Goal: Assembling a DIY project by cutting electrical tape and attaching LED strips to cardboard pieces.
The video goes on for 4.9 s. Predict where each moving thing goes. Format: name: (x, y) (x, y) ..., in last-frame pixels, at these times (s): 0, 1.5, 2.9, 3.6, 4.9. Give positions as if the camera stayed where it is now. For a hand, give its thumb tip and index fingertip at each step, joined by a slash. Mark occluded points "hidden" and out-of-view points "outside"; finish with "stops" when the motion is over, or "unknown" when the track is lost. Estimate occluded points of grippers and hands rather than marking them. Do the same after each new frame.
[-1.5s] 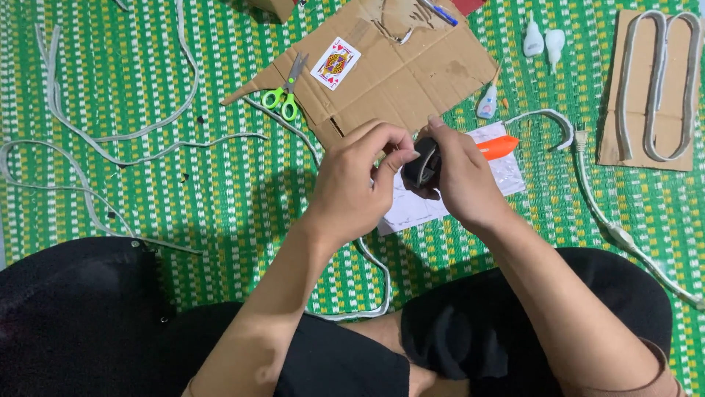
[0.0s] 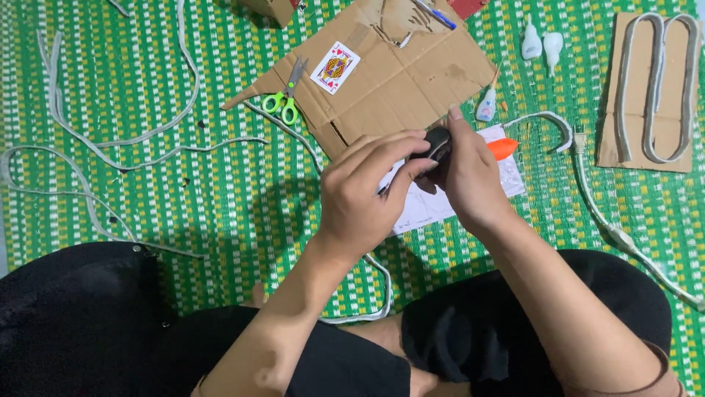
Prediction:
right hand: (456, 107)/(428, 153) (447, 105)/(418, 160) (458, 103)/(427, 156) (454, 104)/(422, 159) (461, 96)/(426, 135)

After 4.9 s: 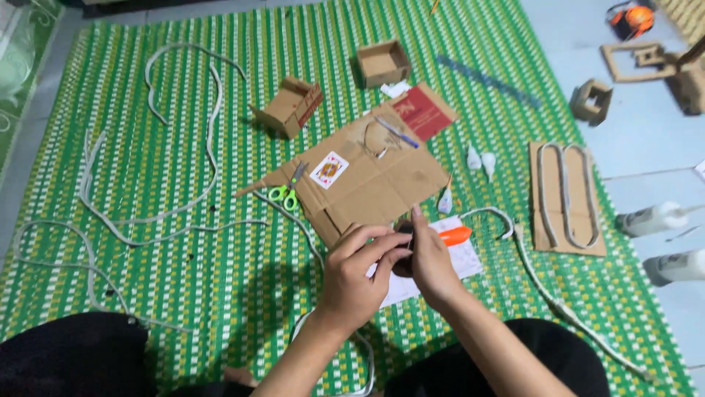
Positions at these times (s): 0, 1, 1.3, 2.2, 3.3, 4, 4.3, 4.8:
black electrical tape roll: (404, 248) (405, 246) (401, 249) (404, 252) (400, 249) (389, 255) (387, 257) (379, 260)
left hand: (399, 251)/(406, 237) (399, 244)/(405, 227) (395, 245)/(398, 236) (390, 252)/(389, 245) (400, 245)/(396, 233) (381, 233)/(382, 234) (390, 239)/(391, 231) (375, 234)/(375, 239)
right hand: (420, 211)/(397, 236) (407, 197)/(398, 238) (402, 210)/(386, 241) (416, 210)/(397, 250) (421, 209)/(394, 250) (411, 219)/(389, 254) (406, 222)/(382, 257) (394, 230)/(374, 259)

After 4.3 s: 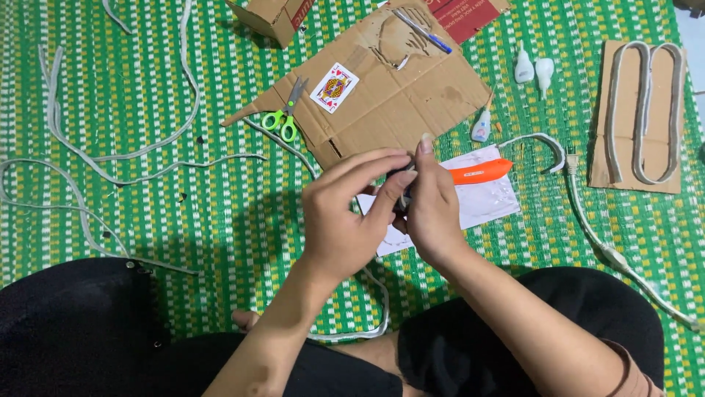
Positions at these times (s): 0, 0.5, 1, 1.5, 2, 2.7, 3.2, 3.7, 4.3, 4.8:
black electrical tape roll: (403, 192) (394, 193) (401, 184) (390, 189) (390, 184) (390, 182) (381, 184) (384, 185) (375, 188) (375, 196)
left hand: (409, 172)/(410, 159) (387, 163)/(387, 168) (390, 169)/(396, 165) (382, 162)/(385, 166) (378, 161)/(379, 155) (378, 167)/(379, 160) (365, 157)/(366, 159) (366, 157)/(363, 140) (361, 157)/(367, 159) (379, 168)/(367, 153)
right hand: (432, 141)/(397, 187) (414, 150)/(388, 187) (421, 140)/(396, 180) (410, 143)/(380, 186) (410, 150)/(379, 186) (413, 145)/(395, 196) (397, 151)/(370, 204) (398, 149)/(374, 200) (388, 156)/(370, 215) (382, 154)/(365, 209)

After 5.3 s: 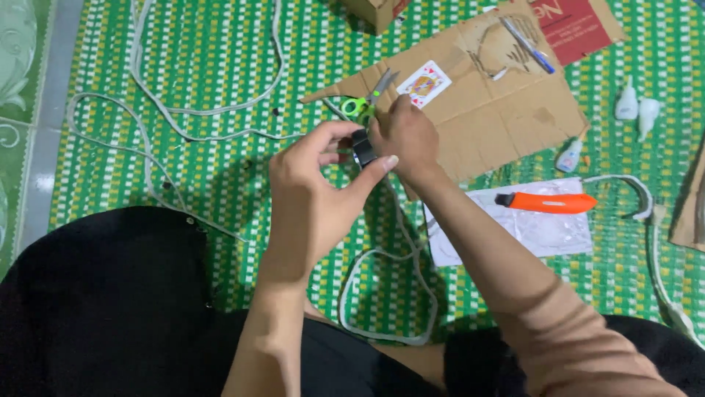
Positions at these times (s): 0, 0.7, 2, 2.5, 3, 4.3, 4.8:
black electrical tape roll: (366, 154) (355, 146) (428, 198) (434, 203) (444, 223) (437, 229) (435, 237)
green-handled scissors: (369, 101) (364, 92) (536, 198) (510, 215) (498, 218) (488, 225) (485, 230)
left hand: (390, 165)/(361, 130) (384, 159)/(358, 118) (446, 218)/(437, 168) (451, 229)/(443, 181) (457, 252)/(456, 202) (447, 260)/(450, 209) (445, 266)/(448, 216)
right hand: (375, 120)/(398, 113) (382, 91)/(388, 94) (554, 238)/(509, 186) (536, 256)/(472, 216) (523, 252)/(461, 222) (519, 257)/(461, 236) (516, 262)/(464, 245)

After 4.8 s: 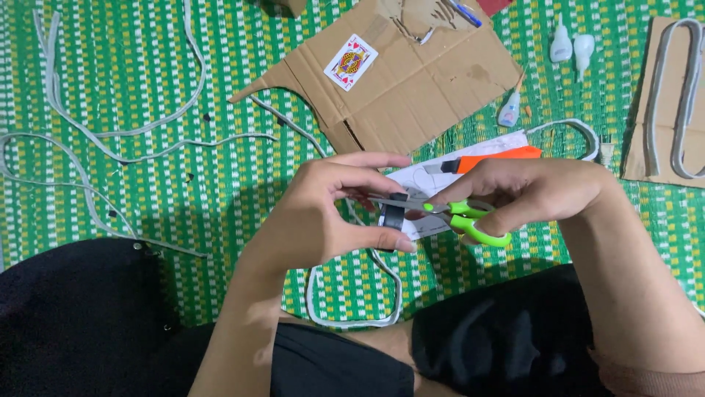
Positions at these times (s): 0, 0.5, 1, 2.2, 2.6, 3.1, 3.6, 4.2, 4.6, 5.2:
black electrical tape roll: (392, 224) (390, 227) (389, 226) (386, 229) (372, 195) (382, 200) (385, 174) (398, 168) (432, 155) (447, 158)
green-handled scissors: (441, 210) (440, 214) (438, 213) (443, 210) (475, 118) (434, 116) (420, 115) stops
small piece of black tape: hidden hidden hidden (401, 187) (374, 130) (385, 144) (378, 128) (345, 131) (356, 129) (384, 153)
left hand: (406, 253)/(404, 198) (403, 259)/(404, 202) (401, 257)/(402, 202) (394, 259)/(408, 183) (381, 204)/(377, 128) (393, 200)/(391, 143) (396, 179)/(383, 130) (345, 141)/(355, 139) (315, 124)/(361, 133) (330, 132)/(388, 154)
right hand: (489, 233)/(434, 223) (490, 235)/(427, 233) (482, 233)/(429, 234) (491, 237)/(422, 231) (482, 147)/(477, 113) (422, 136)/(440, 136) (386, 205)/(375, 154) (397, 201)/(381, 153) (409, 179)/(405, 145) (398, 154)/(399, 146)

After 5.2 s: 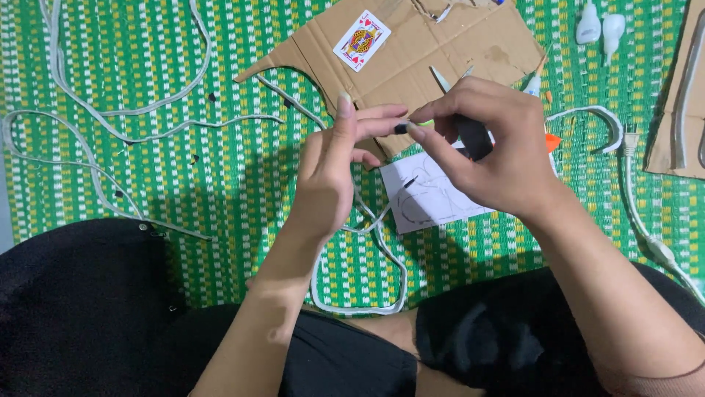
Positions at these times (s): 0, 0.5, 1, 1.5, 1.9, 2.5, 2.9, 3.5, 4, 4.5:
black electrical tape roll: (473, 136) (457, 138) (463, 136) (457, 138) (446, 139) (462, 130) (464, 123) (460, 127) (456, 130) (452, 129)
left hand: (342, 105)/(405, 129) (354, 112)/(406, 129) (355, 114)/(403, 130) (361, 118)/(399, 134) (368, 119)/(400, 135) (357, 112)/(393, 108) (366, 112)/(407, 124) (384, 121)/(407, 133) (391, 127)/(406, 146) (402, 135)/(406, 136)
right hand: (416, 130)/(418, 121) (417, 141)/(422, 136) (417, 128)/(415, 124) (414, 136)/(418, 130) (416, 131)/(421, 130) (425, 124)/(426, 124) (425, 122)/(422, 127) (421, 129)/(418, 134) stops

